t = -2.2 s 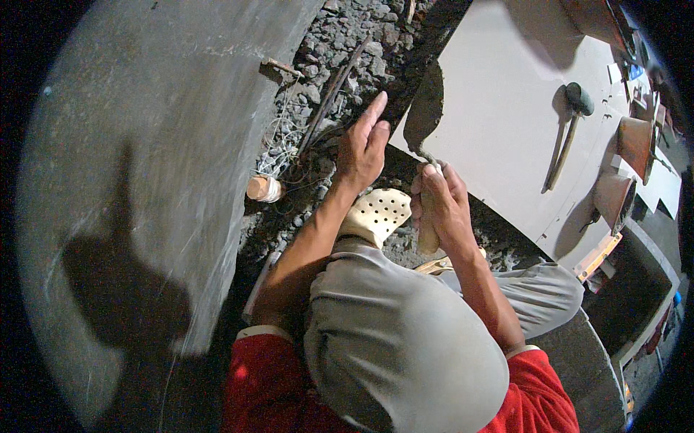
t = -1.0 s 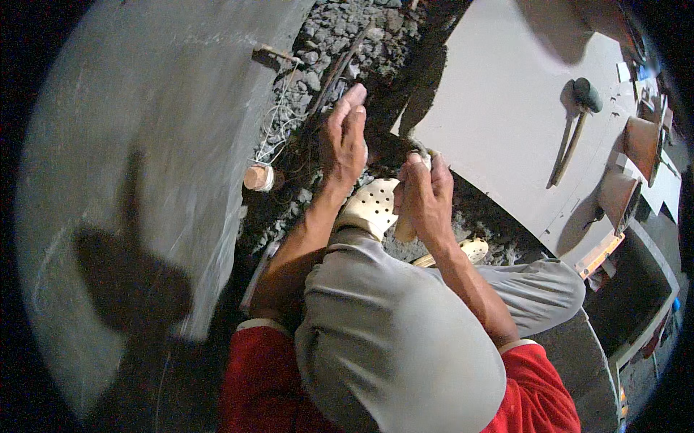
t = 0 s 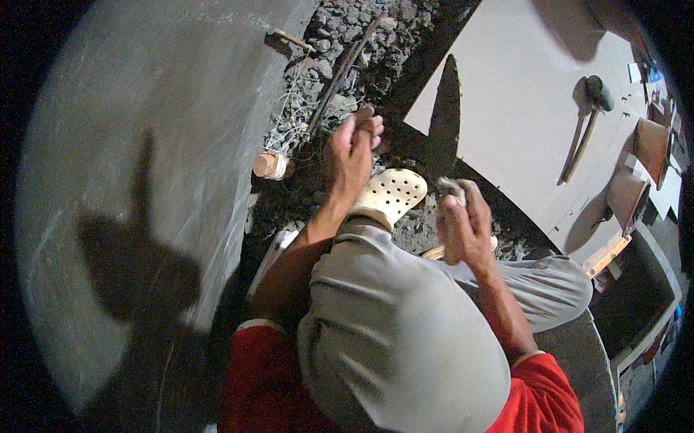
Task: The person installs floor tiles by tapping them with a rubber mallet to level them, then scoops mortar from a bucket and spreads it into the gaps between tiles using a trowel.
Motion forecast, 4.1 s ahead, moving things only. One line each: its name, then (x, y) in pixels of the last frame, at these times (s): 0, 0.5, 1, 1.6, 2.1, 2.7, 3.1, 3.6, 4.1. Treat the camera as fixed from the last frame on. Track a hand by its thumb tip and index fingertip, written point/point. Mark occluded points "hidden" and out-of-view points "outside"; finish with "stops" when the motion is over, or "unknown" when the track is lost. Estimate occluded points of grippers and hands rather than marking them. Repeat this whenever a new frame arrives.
mortar trowel with wooden handle: (444, 168) (449, 194) (493, 165) (454, 101) (488, 32) (441, 164) (441, 192) (510, 118) (482, 79)
left hand: (364, 122)/(371, 112) (390, 118)/(398, 100) (378, 125)/(380, 112) (408, 157)/(411, 132) (415, 160)/(406, 129) (394, 147)/(397, 128) (386, 147)/(391, 129) (396, 146)/(401, 131) (408, 148)/(410, 133)
right hand: (447, 198)/(447, 189) (471, 212)/(474, 207) (522, 185)/(522, 169) (472, 80)/(478, 72) (501, 17)/(525, 19) (451, 177)/(448, 192) (458, 203)/(453, 217) (533, 143)/(535, 122) (512, 100)/(530, 100)

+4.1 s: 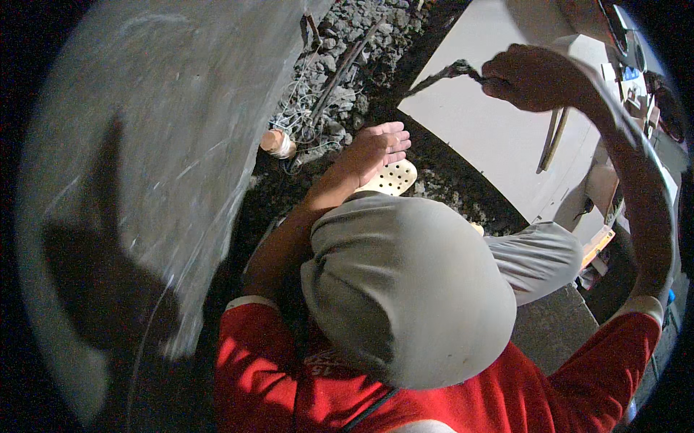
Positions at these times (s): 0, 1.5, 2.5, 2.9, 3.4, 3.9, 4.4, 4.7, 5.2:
mortar trowel with wooden handle: (464, 68) (448, 46) (460, 41) (456, 49) (487, 48) (429, 71) (424, 52) (443, 43) (446, 24)
left hand: (400, 132)/(400, 125) (411, 136)/(397, 114) (407, 140)/(400, 120) (403, 143)/(412, 124) (388, 101)/(392, 91) (364, 75)/(366, 57) (359, 48)/(368, 25) (359, 48)/(364, 23) (363, 48)/(362, 22)
right hand: (490, 84)/(506, 85) (492, 50)/(501, 52) (489, 44)/(503, 54) (480, 61)/(482, 51) (485, 70)/(500, 79) (429, 83)/(427, 93) (423, 61)/(425, 76) (441, 53)/(443, 64) (450, 28)/(451, 44)

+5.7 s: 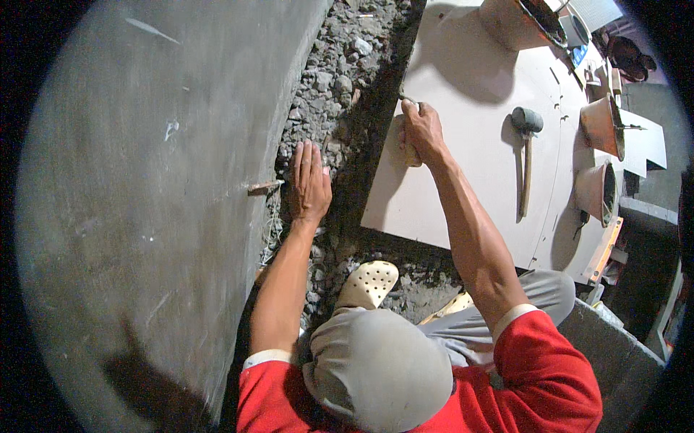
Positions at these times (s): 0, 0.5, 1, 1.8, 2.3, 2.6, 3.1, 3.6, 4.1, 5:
mortar trowel with wooden handle: (402, 95) (412, 71) (403, 58) (415, 40) (417, 72) (387, 113) (378, 140) (361, 180) (378, 185) (378, 196)
right hand: (405, 101)/(409, 114) (413, 76)/(419, 89) (406, 62)/(408, 74) (415, 44)/(415, 58) (414, 76)/(417, 88) (395, 119)/(399, 132) (383, 147)/(392, 157) (368, 192)/(378, 199) (384, 198)/(388, 206) (380, 206)/(385, 216)

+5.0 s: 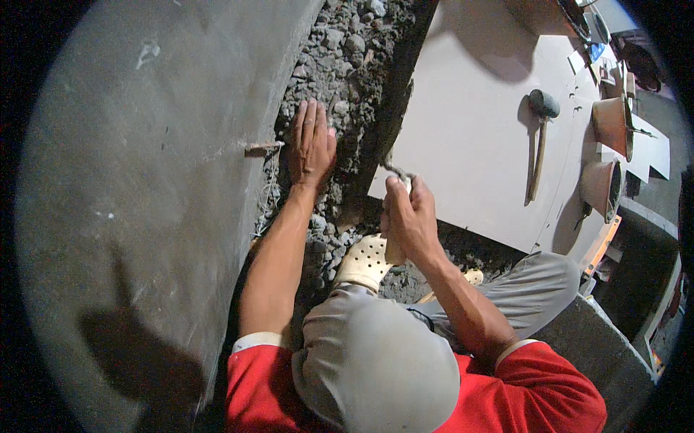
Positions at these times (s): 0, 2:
mortar trowel with wooden handle: (388, 163) (403, 82)
right hand: (391, 175)/(395, 186) (382, 62)/(387, 68)

